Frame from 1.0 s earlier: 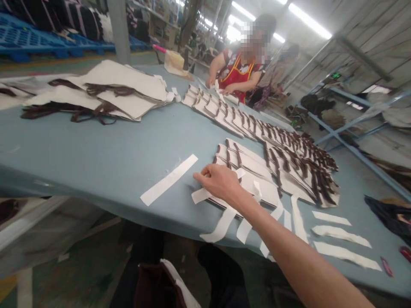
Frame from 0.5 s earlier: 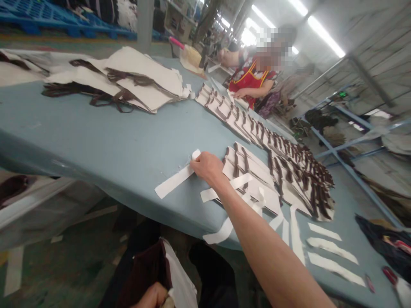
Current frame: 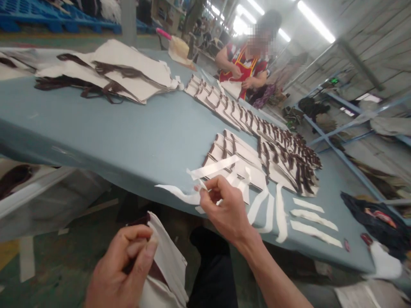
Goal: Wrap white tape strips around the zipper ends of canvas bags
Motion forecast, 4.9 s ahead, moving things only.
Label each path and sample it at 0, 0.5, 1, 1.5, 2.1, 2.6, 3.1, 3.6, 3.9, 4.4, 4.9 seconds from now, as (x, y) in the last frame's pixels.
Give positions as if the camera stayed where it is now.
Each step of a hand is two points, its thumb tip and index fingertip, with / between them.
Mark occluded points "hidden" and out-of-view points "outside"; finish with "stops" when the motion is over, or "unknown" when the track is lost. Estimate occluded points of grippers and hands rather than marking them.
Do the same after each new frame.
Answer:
white tape strip: (186, 196) (252, 304) outside outside outside outside outside outside outside outside outside
cream canvas bag with brown lining: (161, 261) outside outside outside outside outside outside outside outside outside outside
left hand: (160, 239)/(154, 240) outside outside outside outside outside outside outside outside outside (235, 301)/outside
right hand: (202, 189)/(203, 192) outside outside/(280, 305) outside outside outside outside outside outside outside outside

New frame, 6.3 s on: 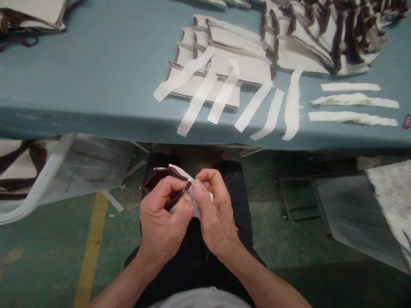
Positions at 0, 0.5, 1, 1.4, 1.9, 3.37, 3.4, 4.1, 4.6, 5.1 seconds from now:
white tape strip: (193, 195) (192, 201) (200, 192) (216, 208) (229, 214) (209, 250) (208, 250) (229, 253) (229, 259) (217, 275)
cream canvas bag with brown lining: (185, 195) (186, 206) (214, 220) (208, 210) (215, 215) (204, 238) (202, 238) (224, 241) (244, 251) (227, 260)
left hand: (190, 192)/(192, 200) (186, 197)/(185, 202) (189, 188)/(192, 194) (192, 188)/(194, 189) (198, 183)/(203, 183) (188, 202)/(191, 202) (187, 200)/(191, 200) (193, 201)/(210, 200) (202, 207)/(230, 213) (200, 217)/(186, 234)
right hand: (192, 181)/(194, 183) (190, 175)/(182, 177) (201, 193)/(199, 184) (222, 216)/(234, 240) (241, 217)/(232, 253) (191, 201)/(217, 208) (192, 199)/(217, 208) (217, 200)/(221, 211) (226, 215)/(228, 219) (222, 218)/(214, 229)

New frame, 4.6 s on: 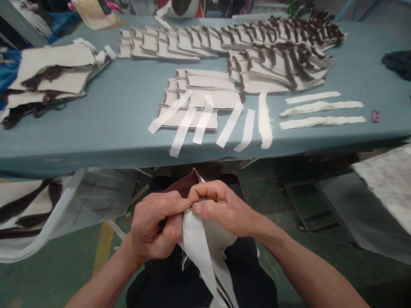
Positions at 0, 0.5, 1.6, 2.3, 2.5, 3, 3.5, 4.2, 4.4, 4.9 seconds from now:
white tape strip: (197, 246) (190, 261) (176, 273) (179, 268) (176, 301) (127, 270) hidden hidden hidden hidden
cream canvas bag with brown lining: (209, 240) (198, 250) (191, 250) (198, 256) (197, 262) (203, 243) (211, 251) (190, 239) (188, 236) (185, 236)
left hand: (180, 211)/(195, 210) (176, 217)/(170, 234) (176, 229)/(158, 253) (187, 228)/(164, 244) (178, 245)/(146, 269) (160, 201)/(158, 203) (187, 208)/(192, 220) (178, 215)/(176, 224) (169, 212)/(175, 221) (169, 198)/(177, 208)
right hand: (194, 213)/(198, 217) (195, 217)/(190, 227) (179, 234)/(190, 235) (183, 230)/(199, 232) (188, 240)/(209, 220) (201, 236)/(230, 216) (192, 239)/(219, 217) (178, 232)/(198, 218) (174, 225)/(193, 216) (184, 202)/(193, 207)

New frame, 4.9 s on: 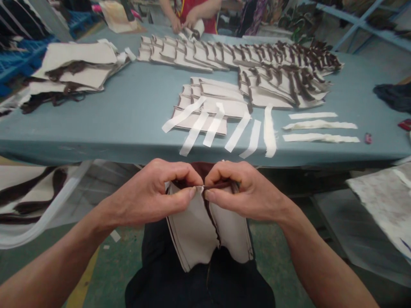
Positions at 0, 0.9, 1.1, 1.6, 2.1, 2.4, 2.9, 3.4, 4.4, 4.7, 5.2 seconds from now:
cream canvas bag with brown lining: (207, 222) (214, 220) (219, 217) (210, 222) (197, 221) (198, 214) (207, 222) (222, 228) (214, 218) (208, 214) (198, 212)
left hand: (192, 189)/(198, 198) (203, 195)/(201, 206) (206, 190)/(202, 202) (200, 196)/(192, 208) (195, 197)/(190, 205) (191, 188)/(189, 196) (195, 185)/(197, 194) (198, 201)/(214, 209) unknown
right hand: (205, 193)/(214, 198) (216, 195)/(216, 197) (221, 187)/(216, 194) (216, 186)/(213, 196) (212, 191)/(209, 197) (206, 184)/(203, 185) (214, 194)/(223, 202) (217, 207)/(220, 209) (222, 197)/(215, 202) (217, 199)/(211, 206) (205, 191)/(207, 196)

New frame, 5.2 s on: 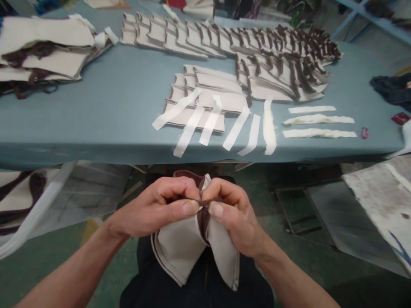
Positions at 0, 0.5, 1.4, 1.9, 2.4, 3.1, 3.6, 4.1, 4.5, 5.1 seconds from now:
cream canvas bag with brown lining: (196, 235) (207, 228) (207, 237) (200, 245) (204, 250) (239, 274) (248, 287) (240, 261) (237, 258) (235, 257)
left hand: (202, 206)/(183, 216) (215, 215)/(192, 228) (226, 230)/(202, 252) (206, 228)/(186, 266) (177, 230)/(140, 266) (194, 225)/(176, 233) (244, 243)/(224, 239) (221, 211)/(226, 215) (209, 197)/(215, 204) (216, 202)/(220, 205)
right hand: (204, 209)/(206, 213) (217, 211)/(215, 221) (214, 205)/(223, 224) (212, 199)/(210, 211) (224, 224)/(225, 205) (256, 258)/(273, 249) (235, 237)/(249, 240) (232, 216)/(243, 217) (228, 202)/(237, 209) (228, 203)/(236, 211)

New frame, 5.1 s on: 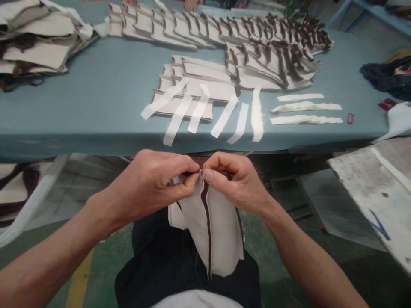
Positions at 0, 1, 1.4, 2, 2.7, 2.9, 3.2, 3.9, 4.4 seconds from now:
cream canvas bag with brown lining: (207, 219) (203, 230) (203, 224) (207, 220) (207, 214) (204, 214) (203, 210) (209, 209) (200, 214)
left hand: (192, 175)/(197, 179) (194, 193)/(185, 196) (190, 185)/(189, 195) (200, 185)/(193, 195) (190, 180)/(187, 185) (188, 176)/(185, 186) (180, 179)/(184, 188) (171, 188)/(192, 188) (185, 185)/(183, 199)
right hand: (201, 174)/(210, 182) (195, 189)/(199, 194) (206, 182)/(203, 187) (214, 177)/(209, 184) (205, 180)/(201, 177) (201, 183)/(197, 179) (200, 182)/(201, 187) (192, 180)/(192, 185) (204, 186)/(195, 190)

